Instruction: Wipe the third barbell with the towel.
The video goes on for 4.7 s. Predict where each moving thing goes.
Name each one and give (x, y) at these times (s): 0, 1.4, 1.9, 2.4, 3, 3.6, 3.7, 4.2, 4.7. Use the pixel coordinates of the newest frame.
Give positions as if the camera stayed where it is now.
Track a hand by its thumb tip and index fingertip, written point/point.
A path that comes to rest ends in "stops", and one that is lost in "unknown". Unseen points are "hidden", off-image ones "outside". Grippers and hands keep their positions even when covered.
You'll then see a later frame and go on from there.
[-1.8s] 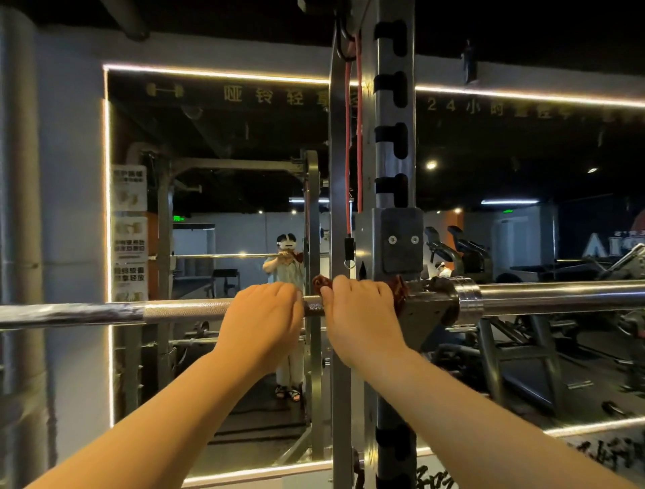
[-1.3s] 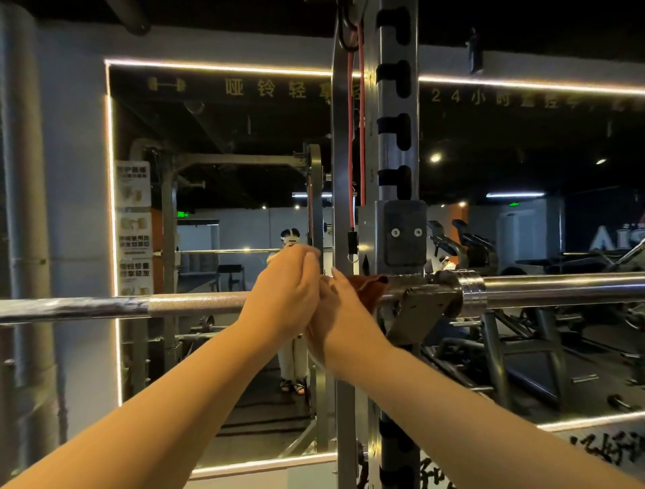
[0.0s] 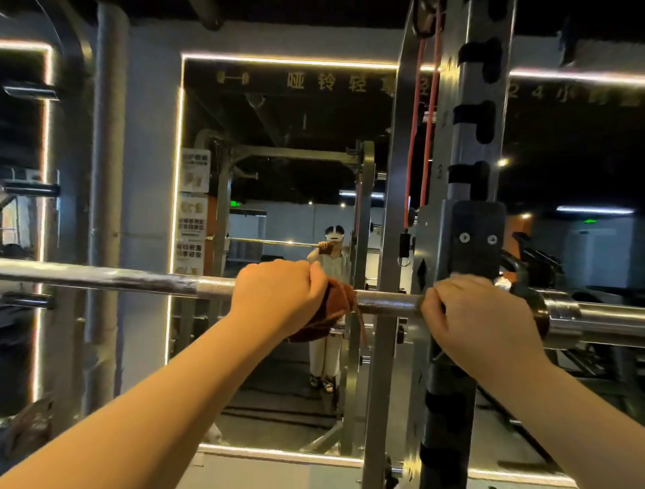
reddish-brown towel: (328, 305) (240, 293) (279, 292) (230, 290) (220, 290) (208, 302) (146, 290) (207, 274) (202, 279)
left hand: (319, 262)/(301, 288) (326, 278)/(318, 290) (273, 284)/(274, 284) (206, 248)/(204, 275) (205, 258)/(200, 277) (198, 245)/(195, 262) (221, 254)/(218, 268) (199, 268)/(211, 273) (202, 255)/(213, 274)
right hand: (431, 285)/(438, 309) (375, 280)/(385, 316) (309, 271)/(317, 299) (269, 271)/(289, 299) (268, 272)/(273, 265) (236, 264)/(258, 288) (235, 262)/(257, 290) (237, 279)/(253, 273) (233, 269)/(258, 286)

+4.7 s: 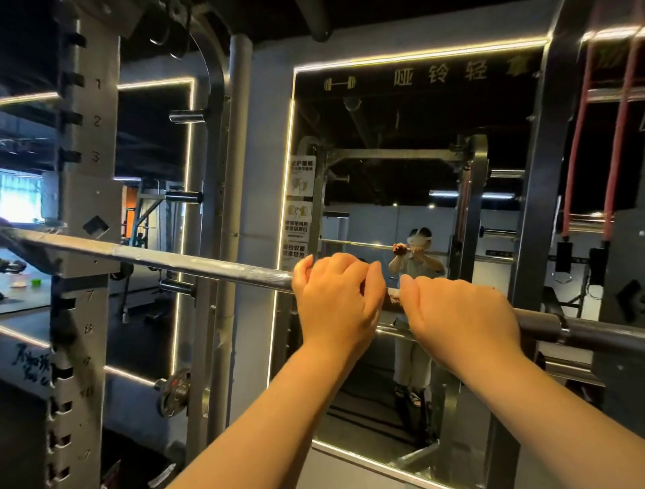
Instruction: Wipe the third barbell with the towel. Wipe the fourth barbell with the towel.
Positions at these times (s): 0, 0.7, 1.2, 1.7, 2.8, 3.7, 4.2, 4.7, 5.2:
reddish-brown towel: (365, 287) (361, 319) (365, 310) (378, 291) outside outside hidden hidden hidden
left hand: (368, 263)/(373, 283) (367, 305)/(354, 305) (380, 308)/(383, 309) (370, 232)/(360, 245) outside outside outside unknown
right hand: (403, 280)/(419, 299) (399, 282)/(413, 295) (403, 279)/(410, 291) (404, 280)/(413, 291) outside outside unknown

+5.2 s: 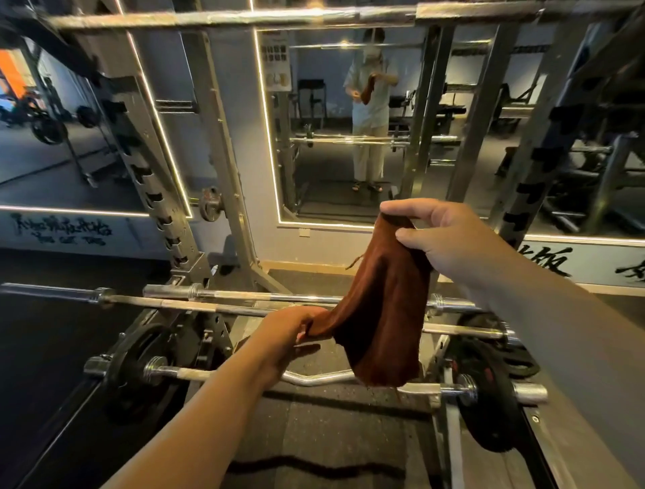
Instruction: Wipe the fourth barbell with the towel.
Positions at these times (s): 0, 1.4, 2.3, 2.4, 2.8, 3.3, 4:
reddish-brown towel: (383, 308) (364, 295) (334, 273) (338, 280) (357, 341) (378, 350) (355, 332)
left hand: (330, 316)/(335, 322) (290, 268)/(297, 274) (280, 226)/(281, 239) (291, 237)/(284, 255) (354, 306)/(360, 319) (359, 342)/(356, 340) (348, 312)/(339, 317)
right hand: (397, 229)/(380, 203) (424, 243)/(414, 224) (405, 258)/(402, 270) (400, 266)/(401, 286) (353, 323)/(354, 310) (382, 323)/(377, 323) (365, 310)/(365, 312)

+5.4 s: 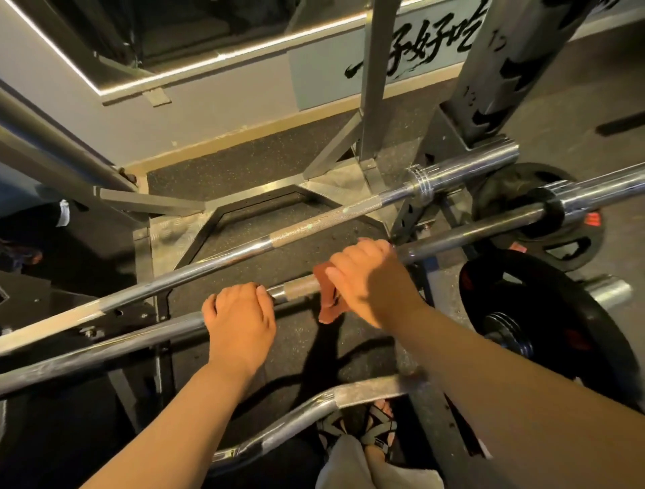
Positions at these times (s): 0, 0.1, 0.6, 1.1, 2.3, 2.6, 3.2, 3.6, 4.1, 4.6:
reddish-brown towel: (330, 292) (372, 276) (396, 253) (420, 256) (350, 254) (257, 226) (241, 254) (241, 249) (254, 234) (260, 231)
left hand: (258, 291)/(264, 306) (278, 282)/(280, 300) (302, 270)/(296, 291) (301, 270)/(300, 290) (267, 286)/(274, 297) (225, 263)/(237, 263) (212, 239)/(225, 261) (216, 232)/(222, 254) (212, 215)/(216, 232) (211, 210)/(216, 232)
right hand: (337, 271)/(345, 274) (387, 261)/(391, 263) (389, 255)/(388, 260) (414, 256)/(425, 254) (364, 241)/(364, 262) (266, 218)/(266, 234) (246, 255)/(255, 250) (243, 236)/(255, 241) (258, 227)/(267, 224) (268, 228)/(273, 222)

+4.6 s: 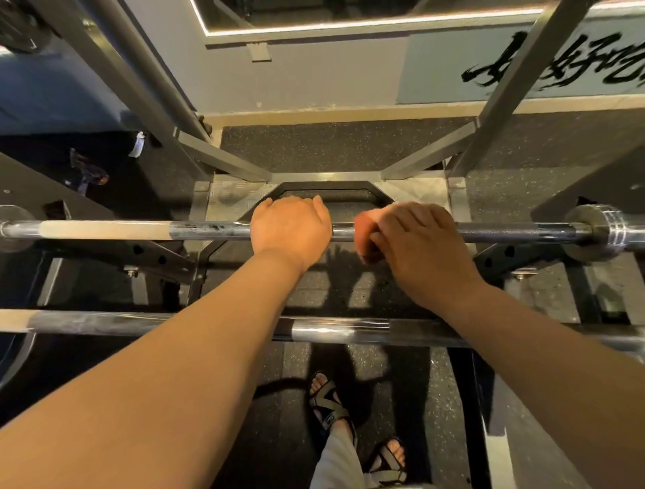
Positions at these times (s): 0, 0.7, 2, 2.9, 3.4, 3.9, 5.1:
reddish-brown towel: (367, 237) (432, 246) (501, 234) (393, 237) (395, 243) (399, 252) (392, 239)
left hand: (315, 194)/(307, 220) (342, 218)/(340, 198) (352, 196)/(340, 233) (352, 200)/(342, 232) (359, 205)/(349, 221) (365, 213)/(342, 247) (356, 202)/(338, 229)
right hand: (381, 237)/(383, 230) (449, 228)/(448, 235) (417, 219)/(421, 235) (400, 229)/(418, 235) (394, 250)/(412, 238) (417, 228)/(420, 248) (408, 228)/(410, 234)

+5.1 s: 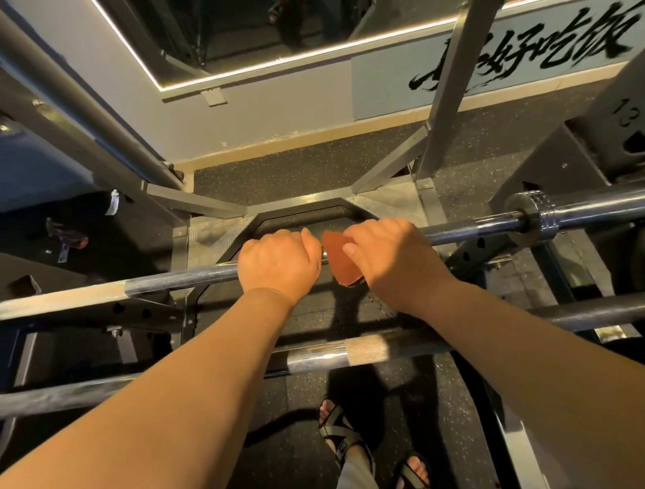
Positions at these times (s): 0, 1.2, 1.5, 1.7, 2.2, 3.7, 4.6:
reddish-brown towel: (341, 258) (366, 257) (370, 248) (380, 249) (370, 249) (397, 248) (399, 250)
left hand: (303, 229)/(293, 257) (318, 230)/(303, 232) (325, 231)/(313, 262) (327, 234)/(317, 254) (328, 232)/(319, 252) (323, 224)/(315, 250) (324, 220)/(312, 251)
right hand: (352, 245)/(358, 250) (375, 263)/(373, 235) (377, 238)/(379, 238) (389, 239)/(392, 231) (377, 241)/(379, 234) (409, 236)/(420, 243) (415, 228)/(422, 237)

